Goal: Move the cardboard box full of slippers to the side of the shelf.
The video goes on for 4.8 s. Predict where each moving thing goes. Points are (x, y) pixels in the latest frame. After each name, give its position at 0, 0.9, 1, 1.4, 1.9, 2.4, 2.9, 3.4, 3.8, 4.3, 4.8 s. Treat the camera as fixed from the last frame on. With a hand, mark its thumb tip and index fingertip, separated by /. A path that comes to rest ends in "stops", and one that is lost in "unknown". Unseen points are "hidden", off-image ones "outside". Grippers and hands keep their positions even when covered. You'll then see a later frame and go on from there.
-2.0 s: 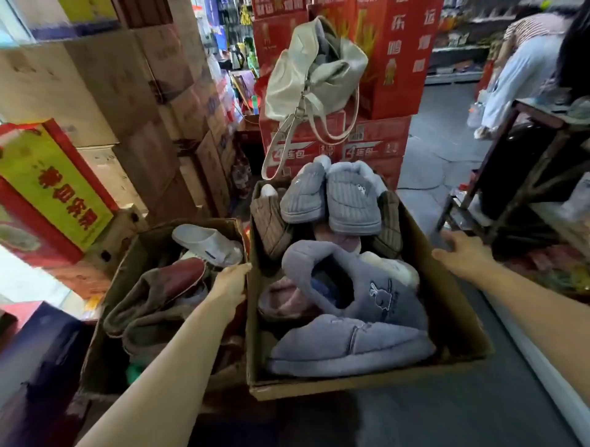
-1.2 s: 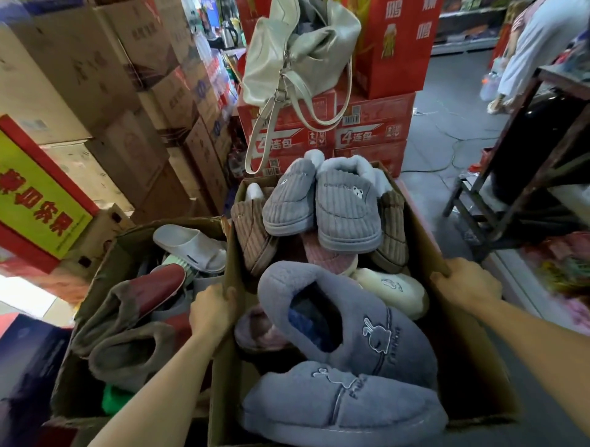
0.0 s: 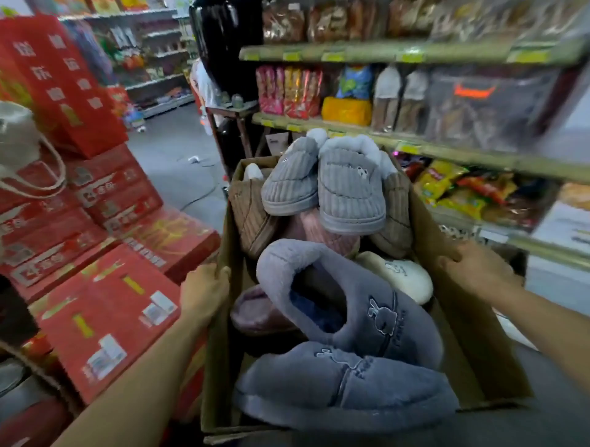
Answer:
cardboard box of plush slippers: (339, 281) outside outside outside hidden hidden hidden hidden hidden hidden hidden
left hand: (224, 268)/(220, 283) outside outside outside unknown
right hand: (440, 258)/(448, 268) outside outside unknown

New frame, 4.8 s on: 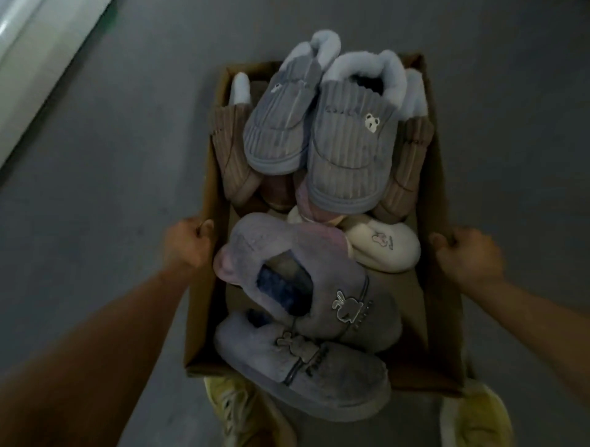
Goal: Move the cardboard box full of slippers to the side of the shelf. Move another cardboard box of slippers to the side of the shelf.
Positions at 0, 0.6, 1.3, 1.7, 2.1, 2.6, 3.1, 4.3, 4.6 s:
cardboard box of plush slippers: (323, 226) (305, 220) (226, 341) (226, 341) (226, 341) hidden hidden hidden hidden
left hand: (206, 219)/(200, 242) (191, 244)/(189, 234) unknown
right hand: (437, 236)/(454, 255) (401, 251)/(412, 265) unknown

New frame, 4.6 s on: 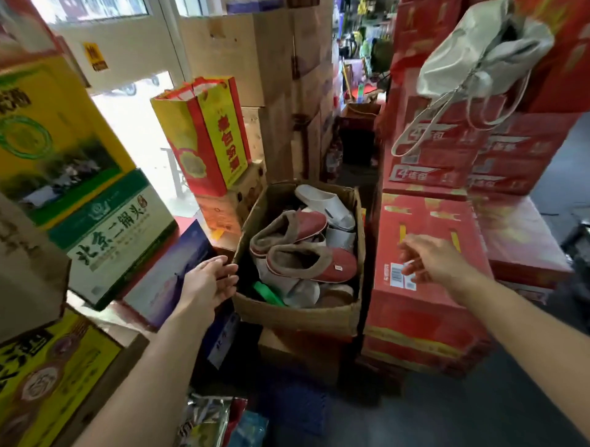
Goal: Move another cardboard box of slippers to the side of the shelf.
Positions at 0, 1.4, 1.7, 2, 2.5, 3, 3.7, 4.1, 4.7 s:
worn cardboard box of mixed slippers: (302, 258) (296, 246) (292, 225) (307, 218) (388, 301) outside hidden hidden hidden
left hand: (218, 260)/(226, 257) (240, 211)/(237, 222) (239, 179)/(235, 190) unknown
right hand: (407, 236)/(397, 249) (355, 228)/(359, 233) (368, 209)/(373, 221) (406, 219)/(407, 236) outside unknown

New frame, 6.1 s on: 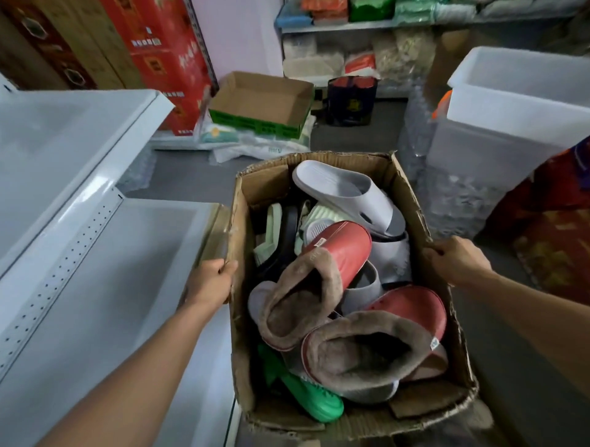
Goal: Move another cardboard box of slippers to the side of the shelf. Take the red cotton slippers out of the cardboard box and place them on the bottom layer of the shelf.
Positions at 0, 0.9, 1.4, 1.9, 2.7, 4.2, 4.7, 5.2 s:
worn cardboard box of mixed slippers: (341, 290) (332, 252) (333, 265) (331, 261) stops
red fur-lined slipper: (376, 339) (376, 339) (376, 339) (376, 339) (347, 277) (301, 294) (257, 309) (233, 309)
red fur-lined slipper: (315, 281) (315, 281) (315, 281) (315, 281) (315, 281) (312, 271) (267, 285) (238, 282)
left hand: (232, 261)/(223, 283) (280, 241)/(279, 247) (289, 253)/(291, 261) (293, 257)/(293, 260) (331, 277)/(327, 278) (308, 291)/(300, 295) (264, 305)/(257, 309) (238, 306)/(234, 311)
right hand: (428, 251)/(437, 264) (369, 229)/(373, 234) (366, 242)/(368, 247) (364, 248)/(369, 247) (355, 257)/(360, 261) (327, 269)/(326, 271) (283, 284)/(284, 287) (254, 281)/(257, 282)

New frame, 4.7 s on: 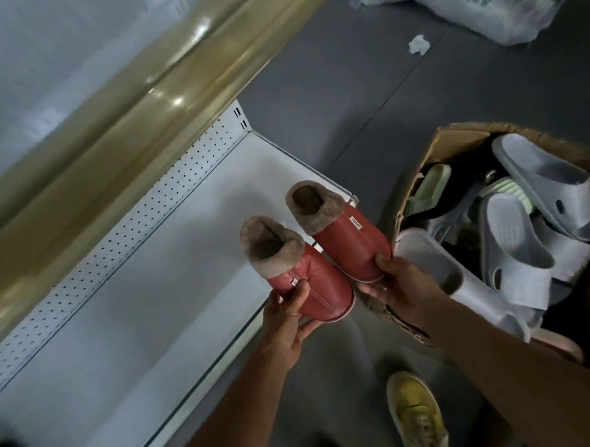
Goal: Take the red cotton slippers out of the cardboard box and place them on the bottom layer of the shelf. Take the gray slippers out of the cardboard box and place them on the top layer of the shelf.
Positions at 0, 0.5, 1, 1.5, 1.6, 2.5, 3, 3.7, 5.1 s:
red fur-lined slipper: (298, 272) (267, 241) (268, 233) (273, 235) stops
red fur-lined slipper: (339, 230) (297, 203) (294, 198) stops
gray slide with embossed lettering: (461, 281) (461, 281) (461, 281) (461, 281) (461, 281) (488, 279) (543, 207) (519, 196) (558, 349)
gray slide with embossed lettering: (564, 251) (564, 251) (564, 251) (564, 251) (564, 251) (564, 251) (564, 251) (561, 251) outside
left hand: (311, 281)/(298, 272) (273, 244)/(266, 246) (275, 242)/(272, 244) (334, 267)/(335, 266) (358, 274)/(361, 273) (459, 299)/(451, 295) (522, 265)/(460, 242) (472, 244)/(465, 226) (498, 431)/(435, 353)
right hand: (370, 258)/(367, 260) (319, 217)/(324, 220) (324, 220)/(327, 219) (382, 265)/(372, 259) (402, 274)/(392, 271) (514, 338)/(509, 326) (514, 284)/(502, 282) (544, 283)/(542, 289) outside

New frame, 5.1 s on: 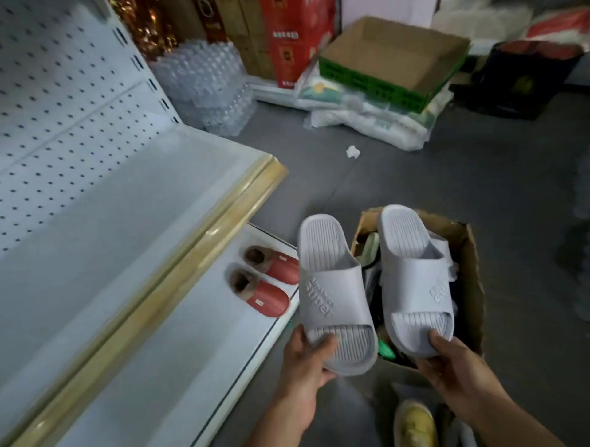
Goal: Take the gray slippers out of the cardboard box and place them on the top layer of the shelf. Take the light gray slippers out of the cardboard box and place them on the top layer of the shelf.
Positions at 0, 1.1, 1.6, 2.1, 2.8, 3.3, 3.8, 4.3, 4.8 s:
gray slide with embossed lettering: (334, 295) (139, 192) (137, 184) (141, 186) (141, 186) hidden hidden hidden hidden
gray slide with embossed lettering: (415, 279) (205, 130) (199, 147) (198, 143) (205, 140) hidden hidden hidden hidden
light gray slide with side cutout: (421, 236) (421, 236) (421, 236) (421, 236) (421, 236) (421, 236) (420, 239) (402, 248) (363, 255)
left hand: (343, 340)/(328, 322) (155, 213)/(153, 215) (164, 211)/(133, 206) (154, 209)/(128, 208) (305, 249)/(308, 242) (387, 297)/(377, 295) (392, 264)/(371, 266) (418, 246)/(394, 230) (381, 246)/(370, 250)
right hand: (424, 332)/(419, 326) (231, 149)/(239, 151) (230, 160)/(237, 156) (238, 158)/(234, 150) (359, 218)/(349, 217) (437, 280)/(436, 283) (449, 264)/(448, 268) (443, 253)/(441, 242) (405, 248)/(399, 239)

